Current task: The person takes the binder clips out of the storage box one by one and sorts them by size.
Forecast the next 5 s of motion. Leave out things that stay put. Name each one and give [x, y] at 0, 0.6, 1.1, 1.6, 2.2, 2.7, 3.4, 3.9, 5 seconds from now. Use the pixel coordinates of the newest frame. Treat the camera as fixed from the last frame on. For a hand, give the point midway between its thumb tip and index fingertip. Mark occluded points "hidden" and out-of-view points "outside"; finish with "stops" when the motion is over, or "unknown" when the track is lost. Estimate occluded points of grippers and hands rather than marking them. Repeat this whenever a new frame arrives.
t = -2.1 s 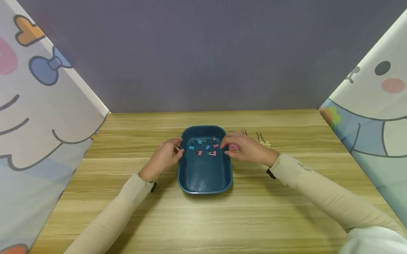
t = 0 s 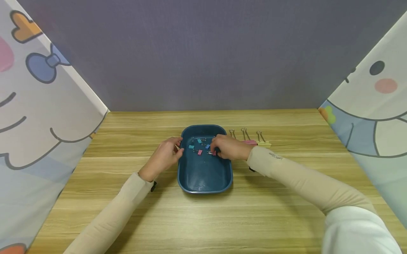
small pink binder clip: [212, 152] [212, 152] [212, 153] [211, 155] [209, 150] [214, 147] [231, 143] [238, 150] [235, 161]
right hand: [215, 156] [214, 155] [213, 157] [211, 159] [210, 153] [216, 150] [233, 144] [239, 154] [238, 166]

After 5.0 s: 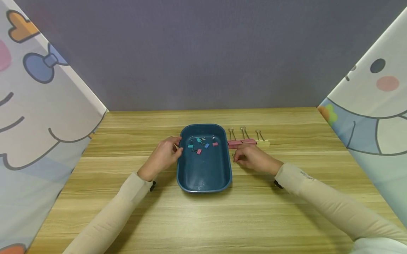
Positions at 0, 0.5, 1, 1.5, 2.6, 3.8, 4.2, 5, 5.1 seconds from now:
right hand: [237, 165] [237, 163] [236, 155] [228, 153] [210, 152] [199, 147] [198, 153] [198, 157] [198, 157]

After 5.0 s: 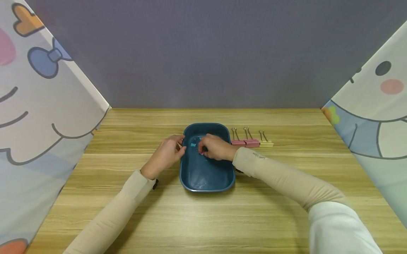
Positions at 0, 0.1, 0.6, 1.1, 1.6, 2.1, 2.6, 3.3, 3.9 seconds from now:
small pink binder clip: [201, 151] [201, 151] [201, 154] [202, 150] [208, 148] [219, 147] [230, 148] [246, 158] [246, 160]
right hand: [201, 156] [201, 157] [201, 157] [201, 154] [209, 152] [220, 150] [233, 151] [248, 161] [249, 164]

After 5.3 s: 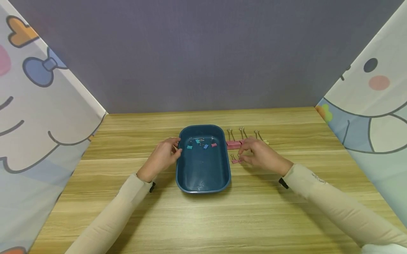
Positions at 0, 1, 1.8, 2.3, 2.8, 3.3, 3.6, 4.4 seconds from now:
right hand: [241, 159] [224, 149] [216, 148] [213, 147] [210, 147] [208, 148] [206, 146] [203, 147]

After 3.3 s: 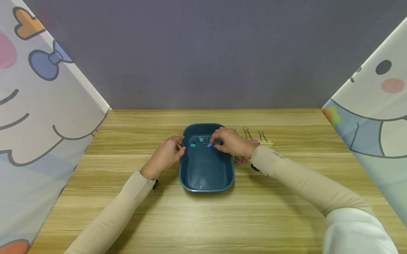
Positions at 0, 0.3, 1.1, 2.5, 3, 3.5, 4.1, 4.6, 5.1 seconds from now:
small blue binder clip: [209, 145] [209, 145] [209, 145] [208, 147] [208, 148] [208, 143] [219, 144] [233, 146] [243, 151]
right hand: [212, 147] [210, 145] [207, 146] [209, 148] [208, 150] [209, 146] [222, 147] [237, 149] [248, 154]

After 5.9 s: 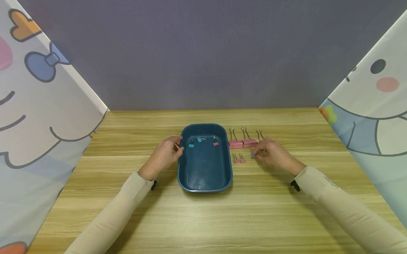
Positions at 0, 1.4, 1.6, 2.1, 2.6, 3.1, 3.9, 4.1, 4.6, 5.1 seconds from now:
right hand: [257, 158] [247, 151] [242, 150] [229, 148] [218, 146] [212, 145] [206, 143] [202, 143] [194, 144] [192, 148]

